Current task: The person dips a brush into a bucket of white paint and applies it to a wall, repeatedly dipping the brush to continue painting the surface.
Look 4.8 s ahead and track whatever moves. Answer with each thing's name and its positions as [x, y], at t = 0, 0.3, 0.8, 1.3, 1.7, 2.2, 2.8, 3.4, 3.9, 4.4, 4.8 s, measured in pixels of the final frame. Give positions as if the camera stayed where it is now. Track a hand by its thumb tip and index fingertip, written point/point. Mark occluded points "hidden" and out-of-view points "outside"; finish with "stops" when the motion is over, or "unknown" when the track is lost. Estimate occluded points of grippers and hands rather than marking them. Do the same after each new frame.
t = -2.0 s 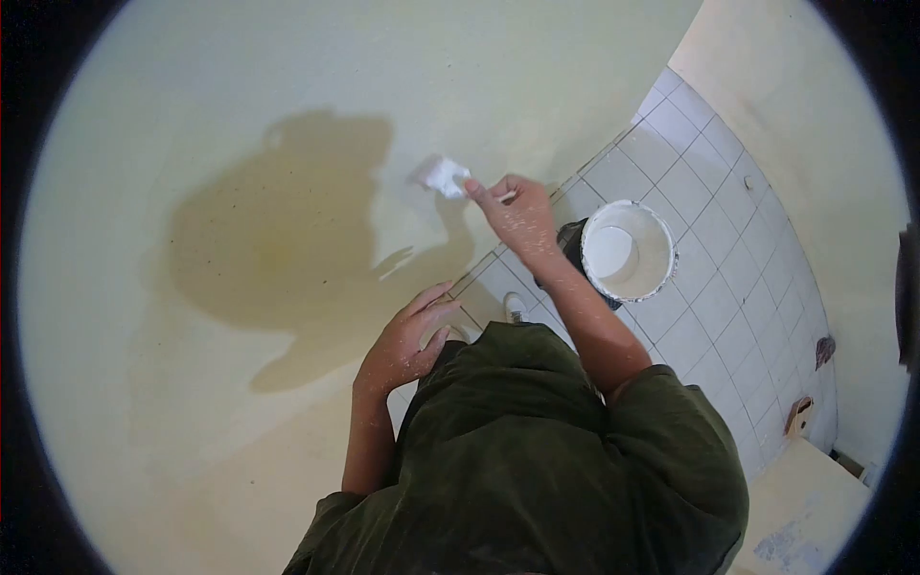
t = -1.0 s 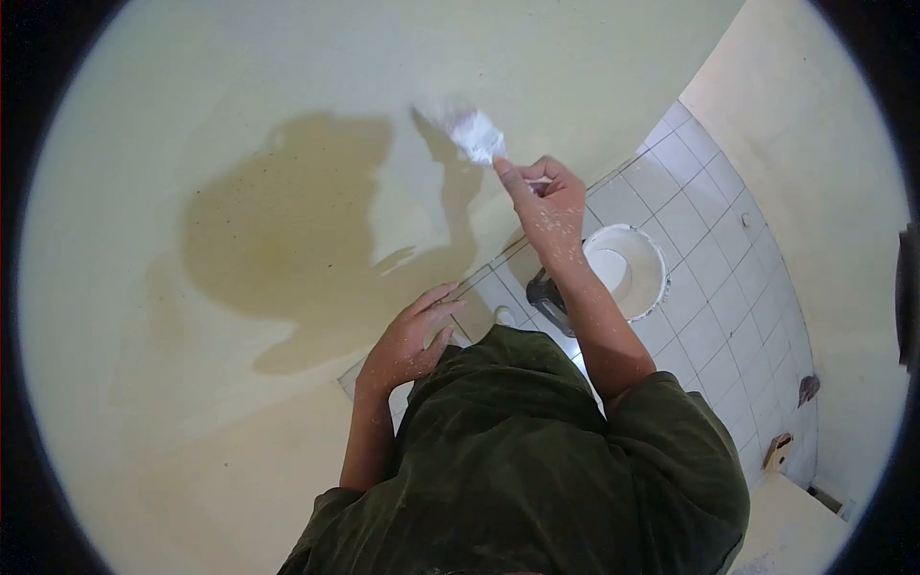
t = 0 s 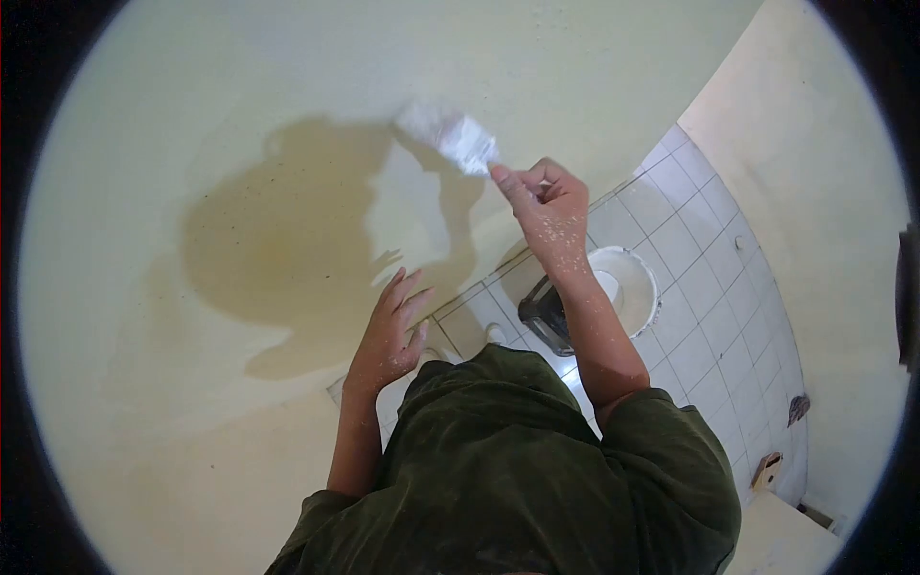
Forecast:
white paint-covered paintbrush: [473, 151] [471, 165] [496, 223] [473, 127] [504, 249] [449, 110] [480, 235] [451, 150] [486, 184] [462, 142] [488, 260]
left hand: [422, 328]/[433, 291] [406, 306]/[413, 262] [399, 293]/[407, 247] [435, 315]/[450, 275] [433, 323]/[447, 288] [448, 320]/[460, 282] [439, 318]/[447, 282] [444, 312]/[458, 277] [432, 317]/[442, 283] [447, 323]/[461, 289] [437, 330]/[452, 299]
right hand: [495, 169]/[516, 195] [482, 182]/[501, 206] [501, 232]/[520, 243] [492, 151]/[507, 174] [503, 254]/[520, 263] [466, 139]/[489, 162] [484, 246]/[499, 251] [463, 179]/[482, 194] [495, 197]/[514, 207] [474, 171]/[487, 184] [490, 266]/[502, 272]

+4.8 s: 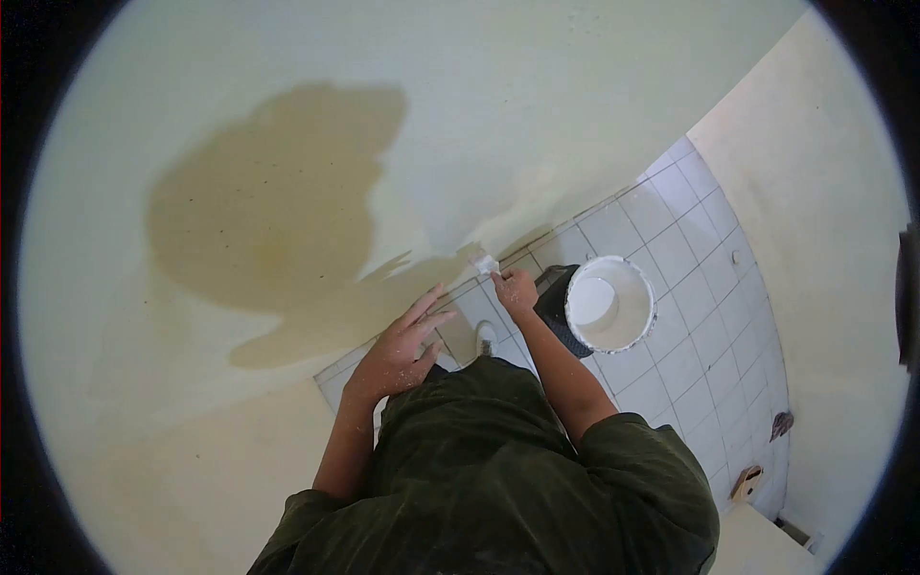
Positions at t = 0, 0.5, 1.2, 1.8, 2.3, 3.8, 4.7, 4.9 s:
white paint-covered paintbrush: [489, 266] [457, 178] [469, 275] [416, 189] [444, 242] [450, 287] [403, 178] [434, 232]
left hand: [437, 346]/[454, 316] [416, 340]/[431, 310] [378, 364]/[396, 338] [348, 380]/[372, 361] [339, 373]/[362, 356] [340, 384]/[360, 353] [330, 393]/[343, 361] [336, 390]/[353, 360]
right hand: [490, 273]/[502, 279] [474, 214]/[484, 225] [467, 280]/[477, 287] [421, 228]/[441, 245] [445, 260]/[452, 271] [453, 288]/[466, 298] [408, 209]/[424, 238] [435, 253]/[441, 271]

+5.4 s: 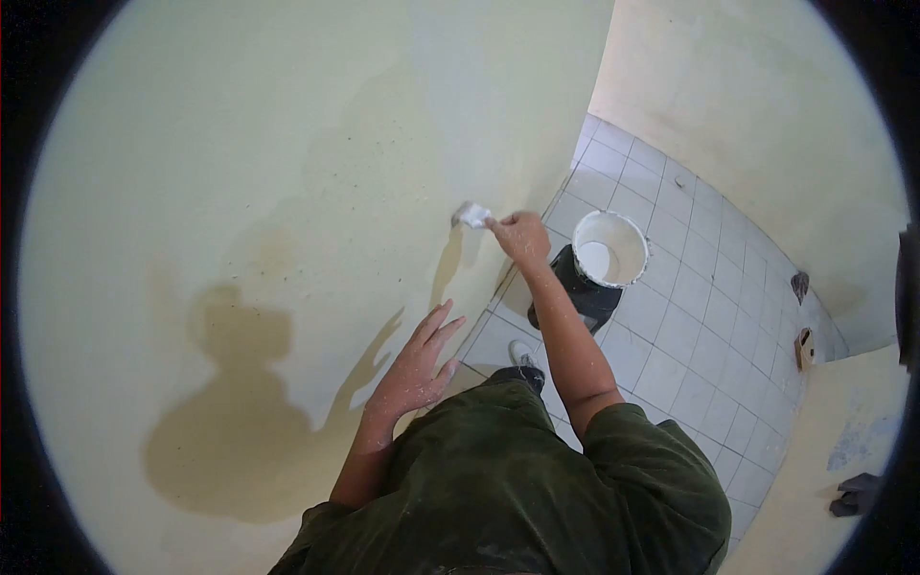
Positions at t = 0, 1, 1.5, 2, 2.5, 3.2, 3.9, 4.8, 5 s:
white paint-covered paintbrush: [479, 217] [471, 213] [496, 292] [495, 166] [475, 247] [496, 207] [489, 254] [495, 200] [492, 230]
left hand: [454, 363]/[463, 320] [441, 347]/[450, 308] [463, 349]/[473, 313] [469, 349]/[477, 312] [463, 348]/[467, 313] [484, 305]/[488, 274] [495, 279]/[493, 251] [535, 261]/[533, 234] [529, 271]/[524, 245]
right hand: [488, 223]/[503, 232] [483, 223]/[494, 241] [495, 291]/[504, 299] [510, 179]/[516, 198] [482, 255]/[491, 269] [506, 214]/[516, 229] [495, 261]/[504, 270] [506, 204]/[518, 217] [500, 236]/[510, 246]

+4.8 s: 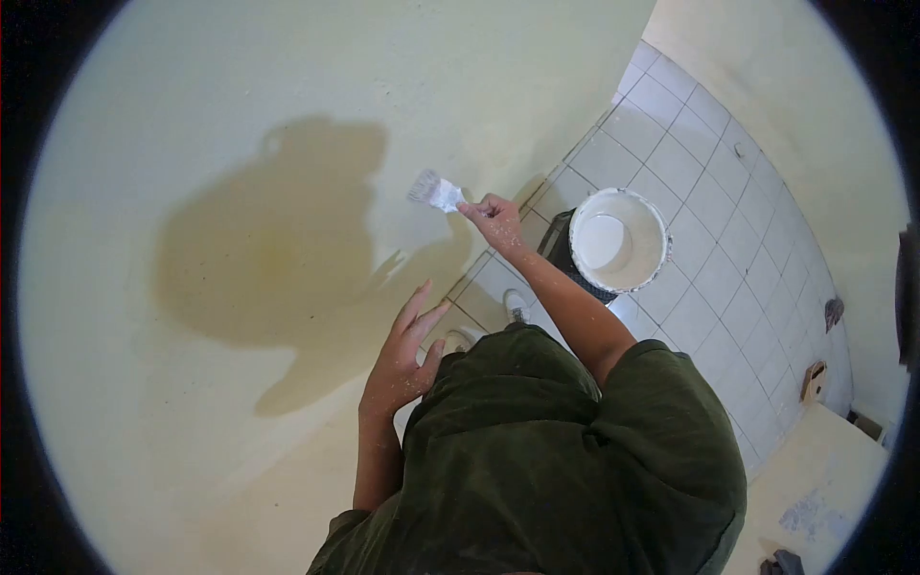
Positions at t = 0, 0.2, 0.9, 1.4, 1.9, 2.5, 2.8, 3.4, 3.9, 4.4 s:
white paint-covered paintbrush: [450, 198] [461, 215] [461, 220] [484, 256] [588, 414] [611, 416] [620, 397] [668, 280] [625, 254] [614, 252]
left hand: [440, 344]/[446, 306] [433, 353]/[435, 315] [427, 410]/[426, 378] [459, 489]/[457, 469] [524, 518]/[535, 502] [558, 515]/[573, 500] [581, 497]/[595, 477] [675, 392]/[686, 361] [682, 363]/[683, 327] [676, 355]/[670, 324]
right hand: [461, 207]/[480, 221] [468, 225]/[483, 235] [464, 226]/[482, 231] [502, 286]/[523, 293] [597, 425]/[598, 429] [619, 433]/[618, 428] [637, 407]/[631, 409] [678, 284]/[679, 282] [625, 249]/[624, 251] [612, 247]/[613, 252]

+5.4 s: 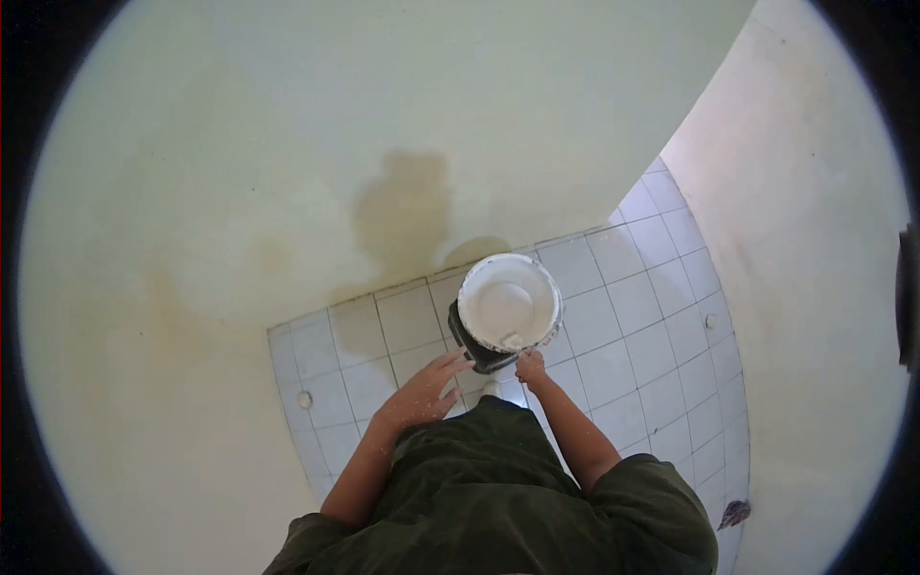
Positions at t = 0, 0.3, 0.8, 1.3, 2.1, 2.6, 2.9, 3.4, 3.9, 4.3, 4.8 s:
white paint-covered paintbrush: [516, 346] [519, 328] [519, 335] [517, 338] [487, 296] [336, 165] [186, 87] hidden hidden [104, 87] [117, 51]
left hand: [460, 394]/[472, 365] [471, 391]/[489, 362] [476, 404]/[491, 375] [472, 408]/[488, 380] [386, 398]/[401, 367] [227, 391]/[223, 361] [144, 373]/[131, 343] [97, 263]/[86, 230] [133, 168]/[132, 135] [142, 165]/[140, 135] [149, 173]/[152, 147]
right hand: [519, 352]/[517, 352] [517, 359]/[522, 339] [516, 368]/[522, 347] [517, 372]/[521, 349] [492, 341]/[485, 333] [369, 239]/[370, 218] [200, 145]/[233, 121] unknown

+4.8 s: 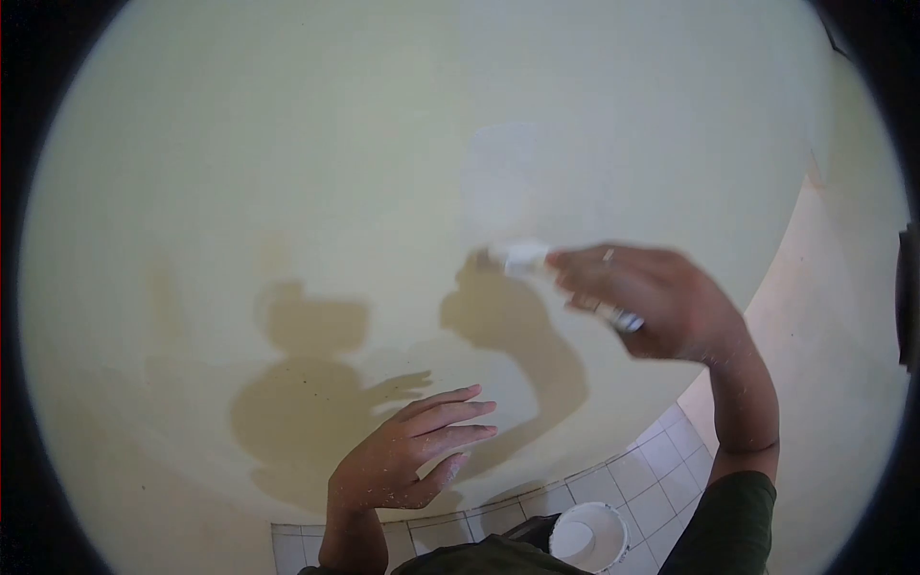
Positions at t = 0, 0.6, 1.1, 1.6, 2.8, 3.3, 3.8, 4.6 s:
white paint-covered paintbrush: [530, 260] [546, 254] [581, 201] [548, 269] [515, 355] [528, 277] [521, 244] [545, 239]
left hand: [457, 455]/[494, 434] [459, 469]/[492, 449] [465, 472]/[497, 453] [459, 474]/[496, 458] [460, 475]/[489, 461] [457, 481]/[488, 471] [463, 489]/[491, 476] [463, 491]/[490, 475]
right hand: [591, 307]/[564, 276] [590, 329]/[570, 308] [640, 241]/[605, 208] [597, 345]/[562, 313] [549, 408]/[524, 388] [583, 322]/[546, 295] [545, 307]/[527, 293] [599, 286]/[564, 258]

